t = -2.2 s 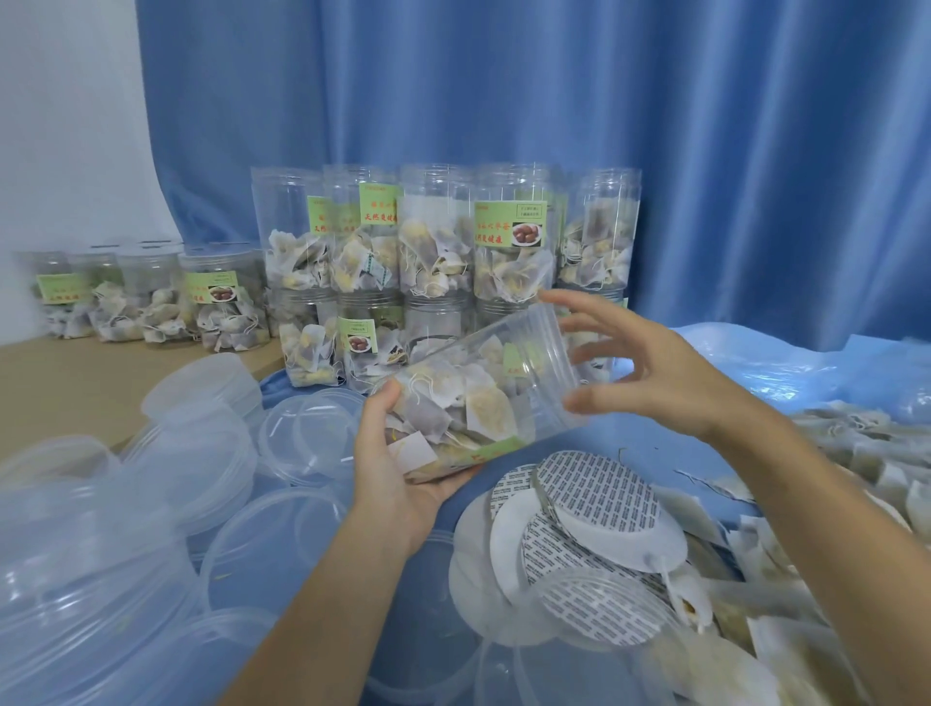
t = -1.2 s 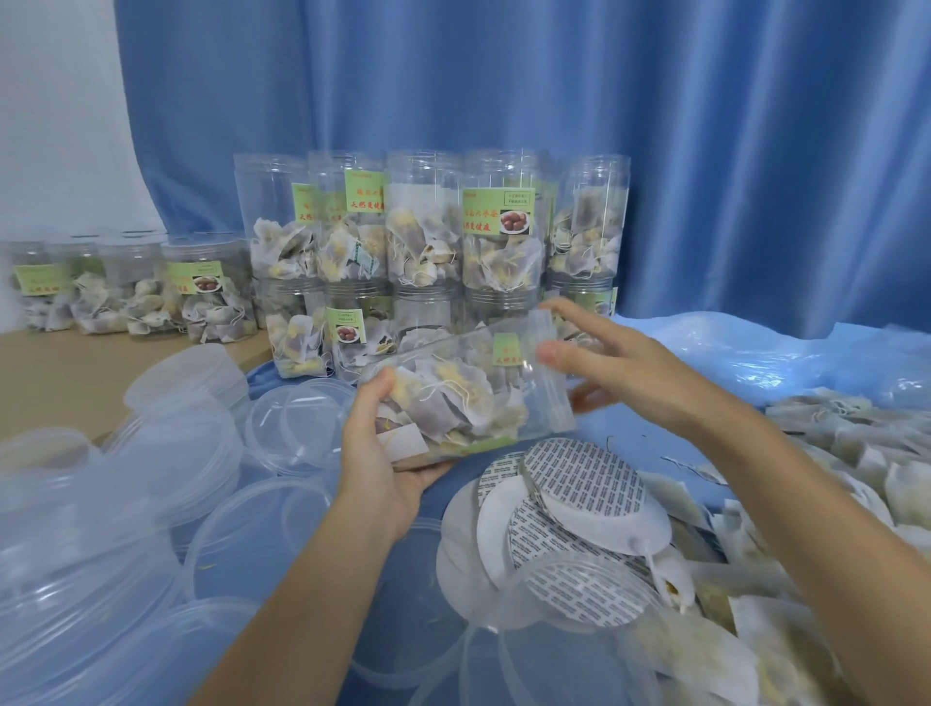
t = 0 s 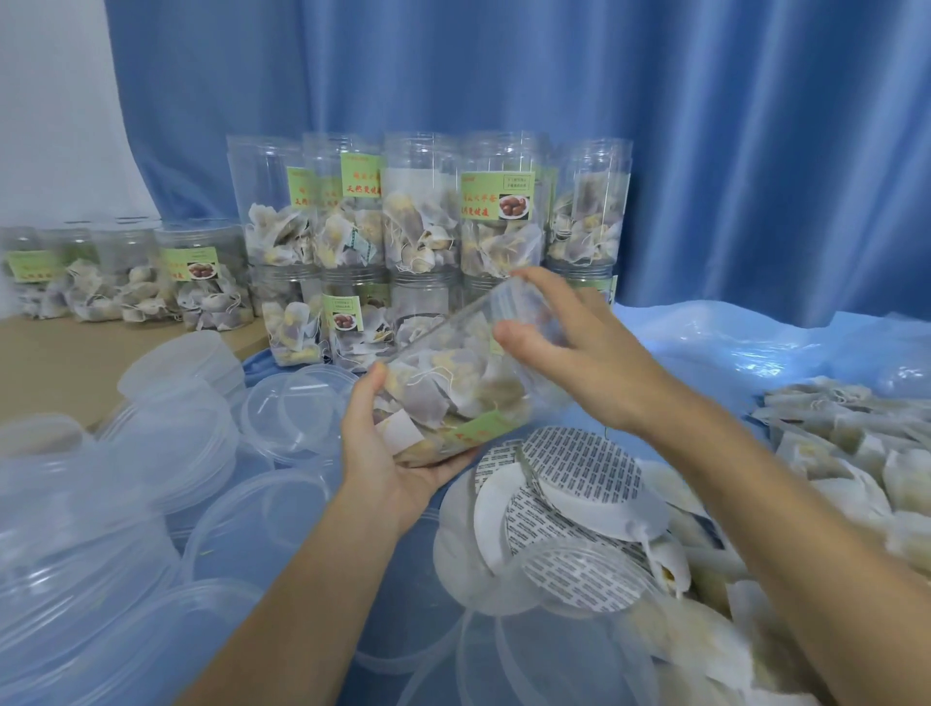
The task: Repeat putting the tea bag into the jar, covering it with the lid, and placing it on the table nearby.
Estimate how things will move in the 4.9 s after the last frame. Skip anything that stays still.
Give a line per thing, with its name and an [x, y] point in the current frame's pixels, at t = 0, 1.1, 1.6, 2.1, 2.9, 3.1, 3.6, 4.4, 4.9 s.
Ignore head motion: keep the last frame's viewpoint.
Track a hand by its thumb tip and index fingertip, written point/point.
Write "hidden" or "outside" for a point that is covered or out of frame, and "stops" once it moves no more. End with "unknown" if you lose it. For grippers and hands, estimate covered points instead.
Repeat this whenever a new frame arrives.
clear jar of tea bags with green label: [458, 381] [437, 316] outside outside [189, 292] [194, 290] [219, 282] stops
clear plastic lid with printed liner: [531, 328] [454, 208] outside outside [177, 239] [184, 237] [207, 232] stops
left hand: [391, 360]/[440, 370] [367, 336]/[414, 354] outside outside [44, 351]/[47, 337] [45, 352]/[50, 341] [48, 352]/[53, 347] [27, 313]/[32, 279] [265, 255]/[279, 224]
right hand: [494, 329]/[505, 253] [406, 288]/[417, 161] outside outside [149, 275]/[216, 256] [157, 274]/[228, 252] [190, 302]/[230, 276] [41, 302]/[63, 286] [266, 226]/[236, 228]

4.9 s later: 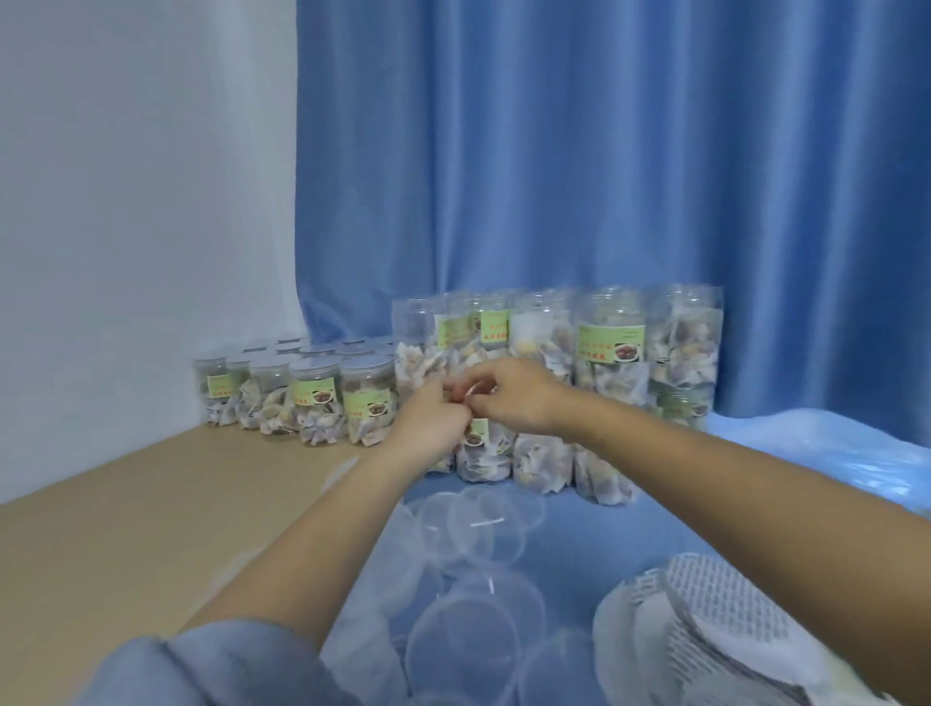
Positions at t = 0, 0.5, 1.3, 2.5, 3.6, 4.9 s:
clear jar of tea bags with green label: [612, 349] [614, 349] [655, 445] [616, 495] stops
clear plastic lid: hidden hidden hidden [550, 549] [550, 547] [669, 512]
round printed seal liner: [730, 600] [730, 600] [730, 600] [730, 600] [726, 597] [648, 506]
left hand: [462, 417]/[477, 398] [627, 361]/[599, 349] [670, 454]/[655, 416] [645, 534]/[604, 485] [583, 562]/[570, 541] [618, 464]/[609, 463]
right hand: [469, 401]/[445, 400] [627, 352]/[627, 302] [680, 450]/[690, 401] [814, 622]/[791, 596] [724, 621]/[711, 581] [659, 481]/[640, 488]

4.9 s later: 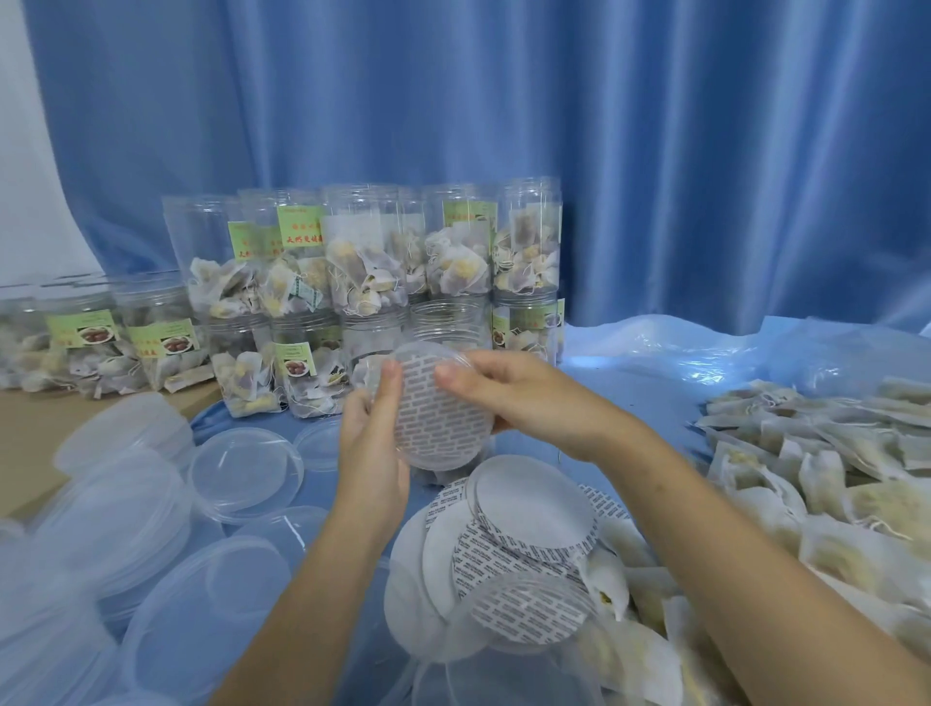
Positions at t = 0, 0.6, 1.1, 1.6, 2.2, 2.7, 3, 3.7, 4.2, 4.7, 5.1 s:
clear jar of tea bags with green label: [448, 463] [447, 426] [446, 407] [446, 419] [418, 382] [427, 407] [433, 410] [432, 391] [444, 329] [250, 275] outside
clear plastic lid: [435, 405] [426, 391] [449, 319] [444, 349] [478, 340] [502, 396] [507, 398] [491, 362] [485, 288] [275, 193] outside
round printed seal liner: [441, 408] [419, 391] [440, 316] [433, 345] [469, 338] [496, 395] [499, 395] [480, 356] [474, 269] [178, 136] outside
left hand: [394, 361]/[409, 368] [400, 368]/[423, 355] [357, 394]/[376, 402] [371, 417]/[383, 428] [341, 379]/[399, 376] [355, 390]/[379, 389] [354, 392]/[379, 390] [336, 385]/[395, 391] [453, 393]/[379, 279] [161, 338]/[117, 220] outside
right hand: [430, 371]/[414, 383] [384, 451]/[409, 314] [392, 336]/[403, 288] [386, 397]/[399, 324] [399, 378]/[445, 277] [485, 458]/[470, 331] [462, 426]/[467, 329] [438, 436]/[454, 290] [420, 350]/[446, 221] outside/[168, 10] outside

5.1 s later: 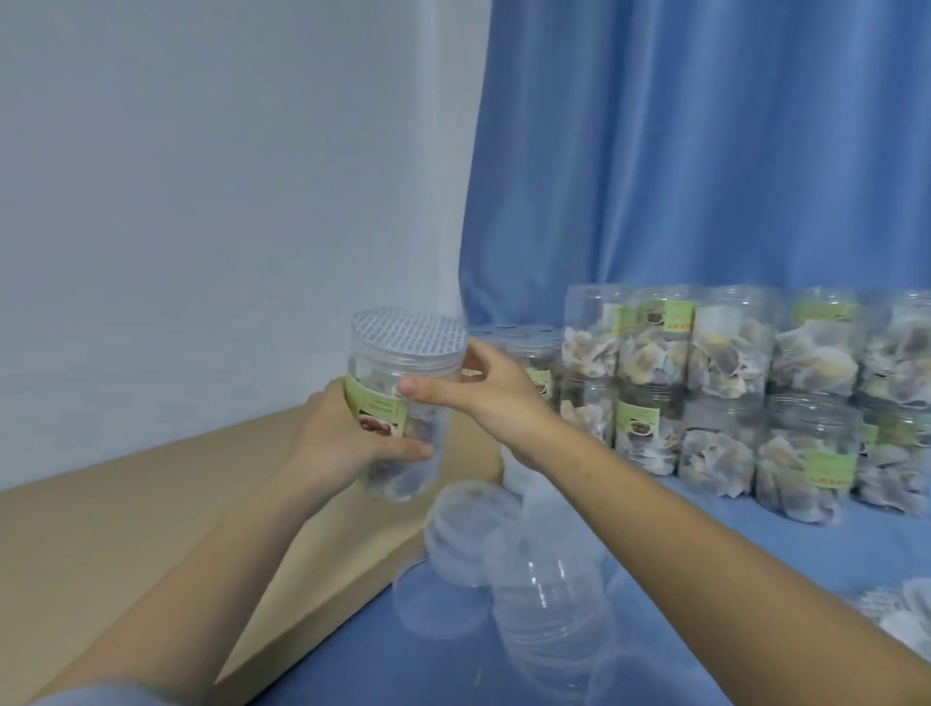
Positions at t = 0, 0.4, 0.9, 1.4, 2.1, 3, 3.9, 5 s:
clear jar of tea bags with green label: [399, 410] [377, 477] [381, 371] stops
clear plastic lid: [409, 336] [379, 402] [375, 340] [375, 340] [375, 340] [375, 340] [375, 340] hidden
round printed seal liner: [410, 330] [362, 398] [374, 337] [374, 337] hidden hidden hidden hidden
clear jar of tea bags with green label: [732, 344] [732, 344] [732, 344] [732, 344] [738, 328] [791, 341] [791, 505] [821, 503]
left hand: [437, 458]/[420, 406] [365, 510]/[357, 458] [372, 448]/[309, 410] [508, 408]/[480, 366] [813, 344]/[776, 302] [806, 357]/[786, 297] [812, 534]/[760, 428] [825, 561]/[749, 479]
right hand: [398, 392]/[425, 346] [328, 442]/[359, 422] [394, 438]/[406, 393] [478, 387]/[476, 377] [848, 335]/[834, 332] [837, 344]/[882, 277] [820, 517]/[832, 429] outside

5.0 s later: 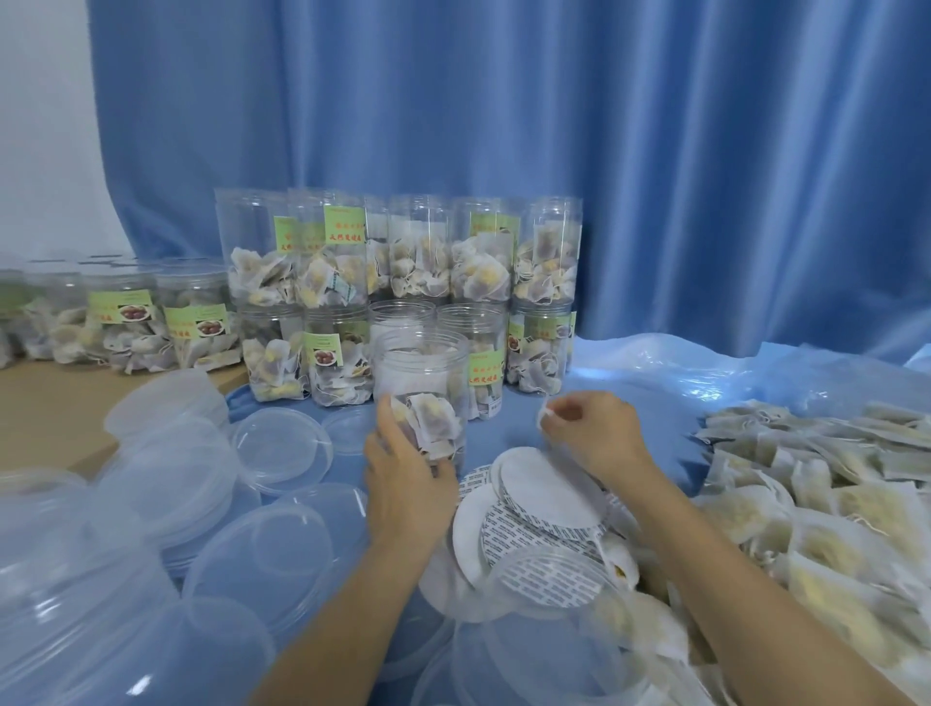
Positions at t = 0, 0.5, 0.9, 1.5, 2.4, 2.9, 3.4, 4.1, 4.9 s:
clear jar of tea bags with green label: [423, 400] [412, 400] [418, 401] [416, 387] [416, 387] [416, 387] [416, 387] [389, 394] [447, 365]
clear plastic lid: [400, 619] [400, 619] [400, 619] [400, 619] [419, 476] [410, 474] [416, 434] [362, 339] [518, 331]
round white seal liner: [551, 488] [551, 488] [551, 489] [539, 485] [506, 368] [417, 465] [448, 429] [421, 334] [542, 337]
left hand: [445, 453]/[382, 390] [445, 464]/[386, 397] [430, 465]/[386, 398] [441, 467]/[421, 493] [301, 426]/[364, 437] [302, 439]/[352, 434] [350, 414]/[385, 426] [402, 435]/[403, 437] [390, 381]/[417, 372]
right hand: [548, 410]/[541, 418] [451, 324]/[454, 310] [504, 467]/[517, 444] [512, 461]/[521, 438] [538, 351]/[550, 328] [438, 436]/[434, 422] [431, 415]/[413, 393] [372, 358]/[382, 310] [502, 357]/[533, 286]

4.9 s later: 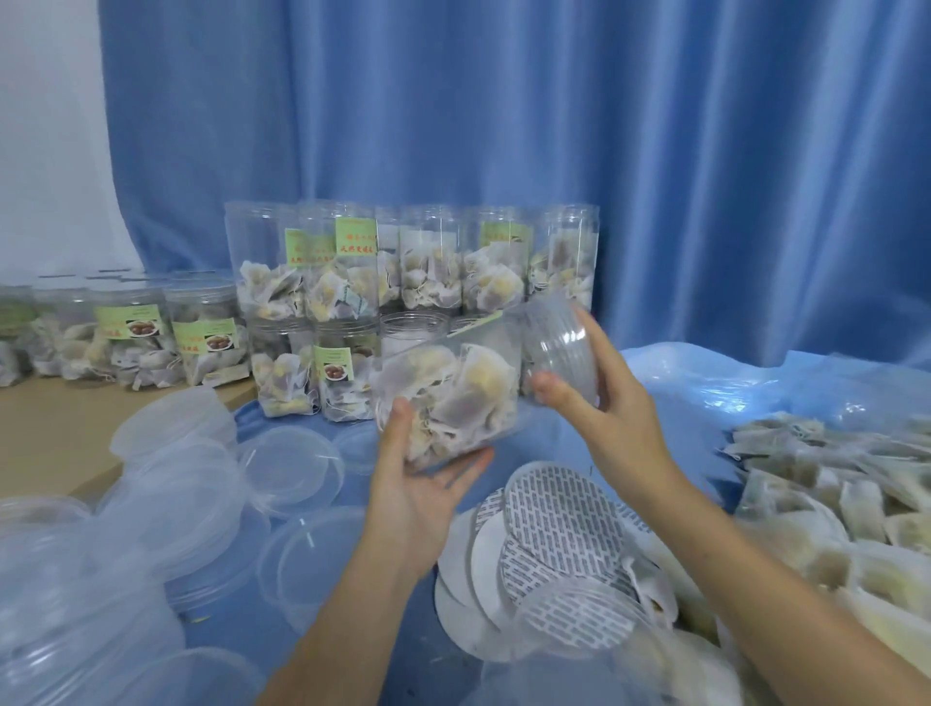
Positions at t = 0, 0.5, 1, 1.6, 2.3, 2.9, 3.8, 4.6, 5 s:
clear jar of tea bags with green label: [473, 386] [498, 424] [470, 414] [481, 428] [493, 436] [484, 428] [518, 301] outside outside
clear plastic lid: [561, 354] [589, 410] [585, 394] [564, 416] [579, 430] [568, 415] [562, 243] outside outside
round white seal liner: [567, 352] hidden hidden hidden hidden hidden [539, 247] outside outside
left hand: [408, 401]/[434, 389] [421, 421]/[462, 419] [402, 413]/[447, 416] [417, 422]/[451, 420] [421, 427]/[461, 425] [410, 417]/[453, 419] [537, 390]/[464, 262] outside outside
right hand: [530, 375]/[559, 298] [579, 469]/[560, 345] [582, 416]/[577, 344] [578, 489]/[544, 351] [572, 393]/[552, 374] [537, 427]/[540, 340] [506, 327]/[519, 277] outside outside

